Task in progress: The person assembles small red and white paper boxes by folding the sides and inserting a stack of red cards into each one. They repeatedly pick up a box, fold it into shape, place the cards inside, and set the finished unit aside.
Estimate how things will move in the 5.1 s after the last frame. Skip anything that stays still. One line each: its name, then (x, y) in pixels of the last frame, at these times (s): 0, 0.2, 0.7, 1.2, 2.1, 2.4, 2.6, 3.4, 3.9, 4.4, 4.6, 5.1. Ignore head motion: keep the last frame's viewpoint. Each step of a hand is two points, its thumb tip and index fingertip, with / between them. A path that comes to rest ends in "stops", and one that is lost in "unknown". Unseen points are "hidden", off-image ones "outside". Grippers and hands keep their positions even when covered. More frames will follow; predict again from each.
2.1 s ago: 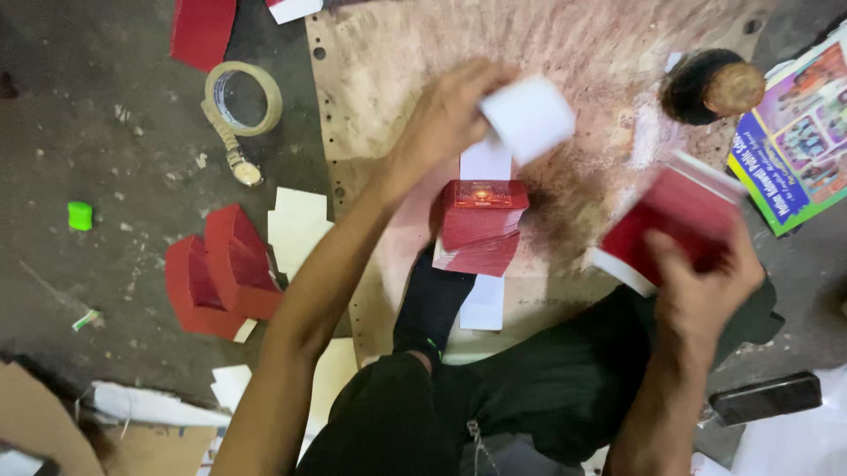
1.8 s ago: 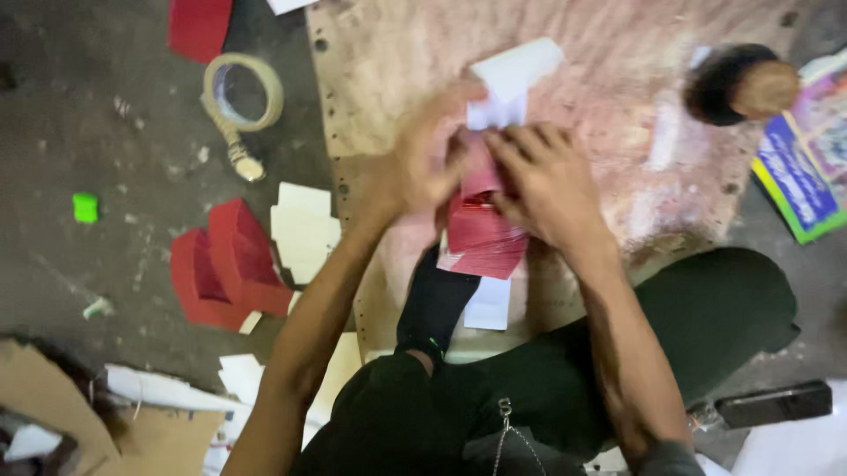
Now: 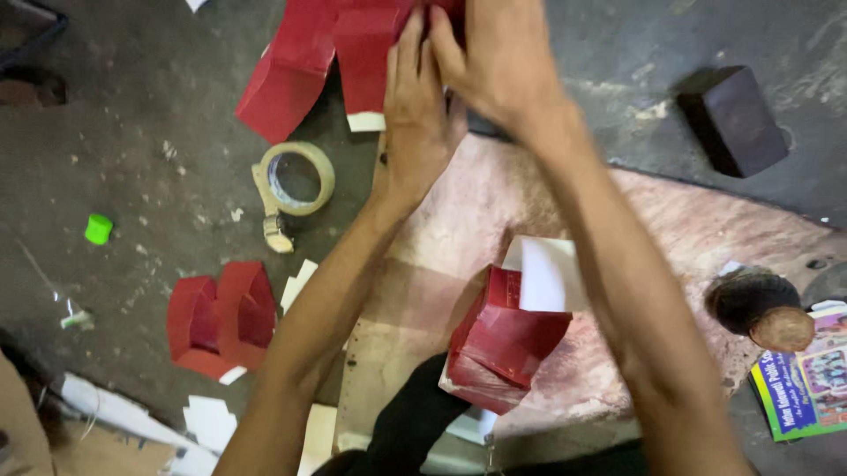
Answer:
small bunch of red cards: (447, 19) (497, 52) (442, 295) (419, 329) (404, 309) (426, 261) (416, 209) (410, 196) (409, 211) (402, 224) (412, 207) (453, 298)
left hand: (470, 81)/(445, 13) (476, 95)/(424, 18) (420, 305)/(422, 260) (404, 336)/(409, 301) (408, 315)/(422, 282) (411, 275)/(418, 235) (400, 226)/(417, 175) (410, 220)/(395, 177) (407, 225)/(393, 196) (392, 236)/(392, 205) (410, 235)/(390, 188) (433, 311)/(429, 260)
right hand: (447, 17)/outside (512, 60)/(542, 18) (441, 310)/(458, 263) (445, 308)/(460, 288) (460, 282)/(451, 251) (522, 262)/(543, 219) (366, 288)/(441, 218) (420, 243)/(422, 203) (434, 220)/(478, 164) (416, 268)/(413, 230) (425, 249)/(466, 194) (442, 314)/(496, 264)

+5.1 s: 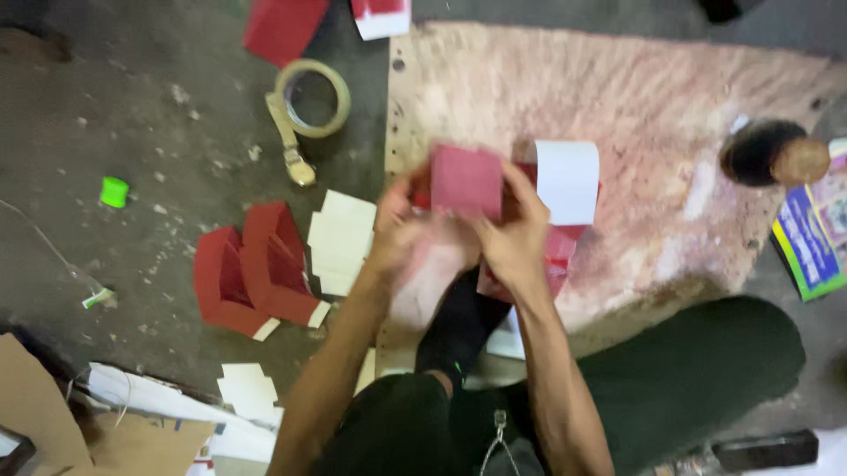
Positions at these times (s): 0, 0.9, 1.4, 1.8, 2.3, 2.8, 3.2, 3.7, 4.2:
large stack of red printed cards: (559, 249) (559, 249) (559, 249) (559, 249) (559, 249) (559, 249) (559, 249) (535, 231) (542, 206)
small bunch of red cards: (463, 185) (398, 179) (395, 177) (396, 154) (395, 153) (426, 156) (561, 163) (548, 167) hidden
long white paper strip: (565, 180) (565, 180) (565, 180) (565, 180) (565, 180) (565, 180) (558, 105) (587, 110) (587, 110)
left hand: (445, 200)/(435, 153) (401, 190)/(396, 159) (398, 182)/(391, 166) (397, 179)/(379, 138) (403, 166)/(380, 122) (423, 201)/(415, 146) (526, 109)/(536, 60) (525, 184)/(528, 127) (542, 172)/(514, 102)
right hand: (454, 201)/(501, 141) (424, 178)/(434, 168) (419, 170)/(437, 167) (413, 183)/(491, 121) (425, 174)/(425, 105) (435, 186)/(467, 139) (590, 186)/(595, 146) (546, 212)/(606, 141) (568, 197)/(625, 147)

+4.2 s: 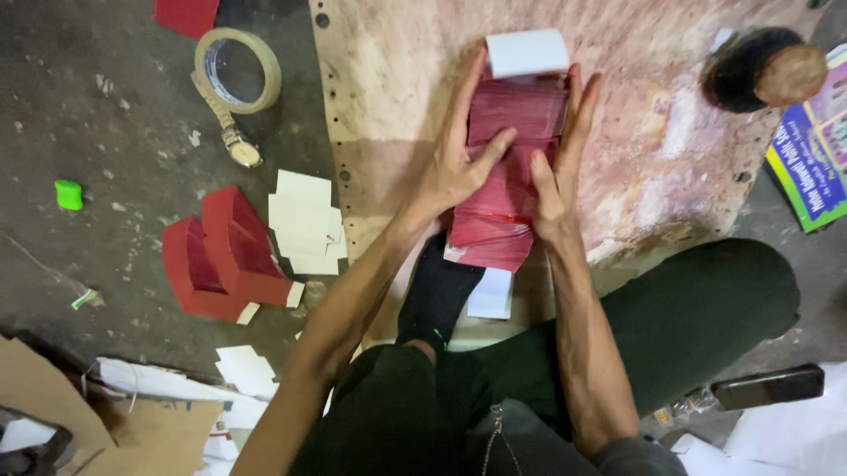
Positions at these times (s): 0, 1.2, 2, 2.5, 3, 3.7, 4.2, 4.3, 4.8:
large stack of red printed cards: (506, 172) (516, 145) (529, 160) (534, 142) (511, 169) (505, 141) (528, 134) (519, 150) (520, 167)
left hand: (513, 130)/(471, 52) (500, 194)/(500, 59) (492, 164)/(530, 74) (529, 137)/(509, 60) (496, 166)/(505, 59) (482, 175)/(470, 65) (477, 141)/(462, 71) (472, 137)/(465, 74) (500, 111)/(506, 80)
right hand: (541, 157)/(607, 91) (480, 244)/(506, 198) (474, 251)/(513, 191) (548, 148)/(595, 96) (521, 175)/(542, 87) (462, 248)/(493, 190) (478, 229)/(575, 166) (468, 238)/(572, 168) (458, 205)/(517, 111)

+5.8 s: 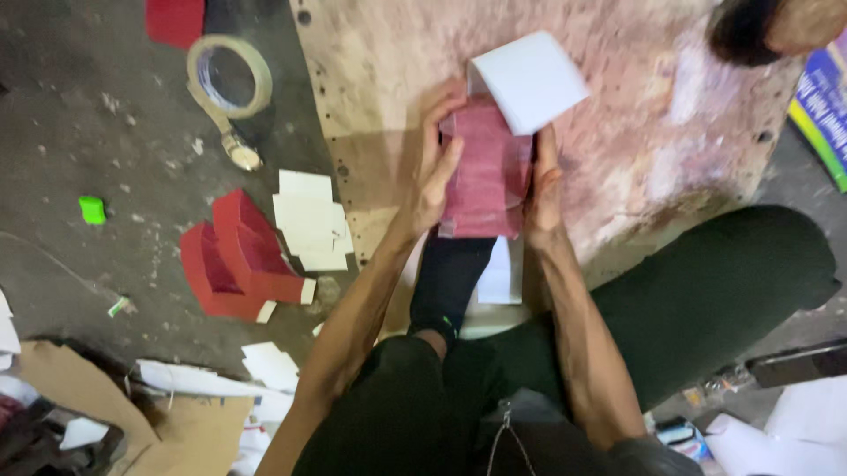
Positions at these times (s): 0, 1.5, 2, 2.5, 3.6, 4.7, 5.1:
large stack of red printed cards: (487, 169) (492, 175) (497, 162) (494, 167) (476, 172) (481, 178) (481, 190)
left hand: (449, 140)/(454, 98) (436, 142)/(437, 90) (475, 113)/(480, 95) (475, 112)/(474, 80) (467, 125)/(471, 114) (452, 161)/(439, 117) (470, 273)/(448, 157)
right hand: (560, 178)/(545, 107) (478, 247)/(560, 187) (450, 236)/(500, 154) (542, 168)/(575, 85) (465, 207)/(510, 117) (550, 191)/(528, 120) (495, 261)/(521, 138)

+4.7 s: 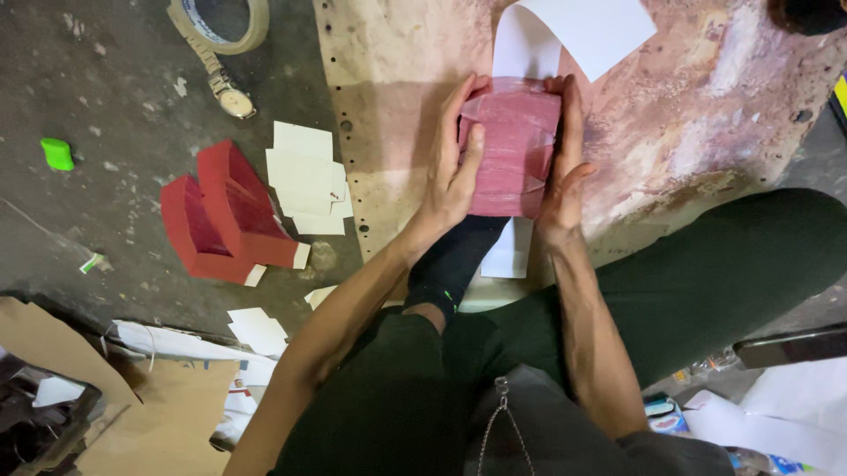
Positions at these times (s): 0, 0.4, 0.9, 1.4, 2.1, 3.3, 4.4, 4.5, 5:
large stack of red printed cards: (510, 149) (509, 163) (507, 164) (503, 166) (547, 122) (551, 66) (553, 82) (554, 80) (539, 83)
long white paper strip: (556, 33) (556, 33) (556, 33) (556, 33) (556, 33) (556, 33) (518, 167) (516, 169) (504, 201)
left hand: (479, 129)/(470, 77) (485, 252)/(479, 122) (476, 205)/(477, 113) (474, 210)/(477, 110) (510, 159)/(499, 72) (509, 92)/(494, 44) (514, 111)/(542, 43) (521, 111)/(544, 38) (512, 100)/(526, 62)
right hand: (589, 169)/(568, 89) (516, 241)/(562, 108) (523, 227)/(553, 119) (515, 213)/(551, 103) (579, 166)/(607, 63) (585, 89)/(594, 31) (612, 7)/outside outside (560, 57)/(548, 35)

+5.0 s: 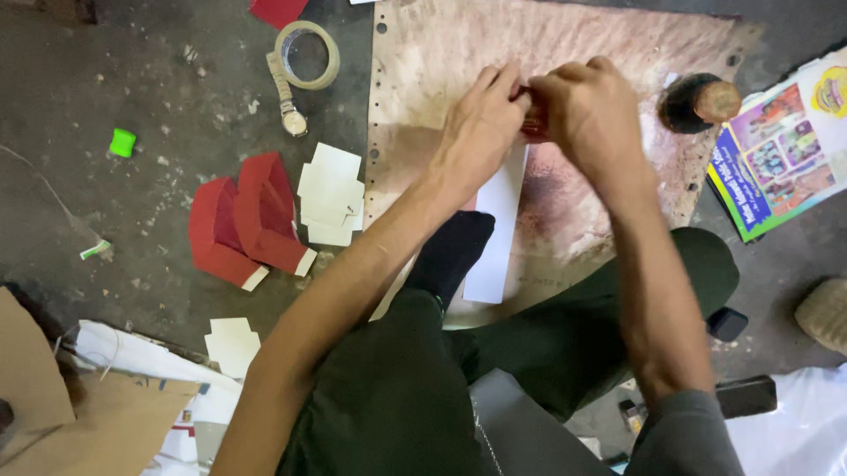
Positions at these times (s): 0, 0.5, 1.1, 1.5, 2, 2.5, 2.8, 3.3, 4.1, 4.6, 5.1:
large stack of red printed cards: (528, 116) (518, 115) (537, 88) (536, 106) (544, 107) (540, 122) (550, 133) (552, 134) (550, 128) (531, 135) (511, 115)
long white paper strip: (500, 205) (502, 190) (514, 168) (529, 173) (537, 175) (520, 195) (519, 213) (523, 213) (539, 162) (524, 165) (520, 146)
left hand: (510, 128)/(521, 102) (511, 138)/(514, 67) (500, 120)/(528, 80) (521, 126)/(531, 94) (523, 130)/(537, 99) (525, 135)/(533, 105) (526, 152)/(547, 129) (530, 165)/(545, 138) (499, 177)/(545, 128) (509, 152)/(525, 128) (491, 133)/(510, 115)
right hand: (542, 100)/(534, 87) (540, 121)/(531, 90) (535, 117)/(604, 54) (601, 121)/(650, 87) (770, 134)/(807, 129) (497, 313)/(500, 246) (506, 333)/(488, 294) (491, 309)/(496, 263) (550, 184)/(546, 170) (563, 154)/(532, 103) (552, 128)/(530, 90)

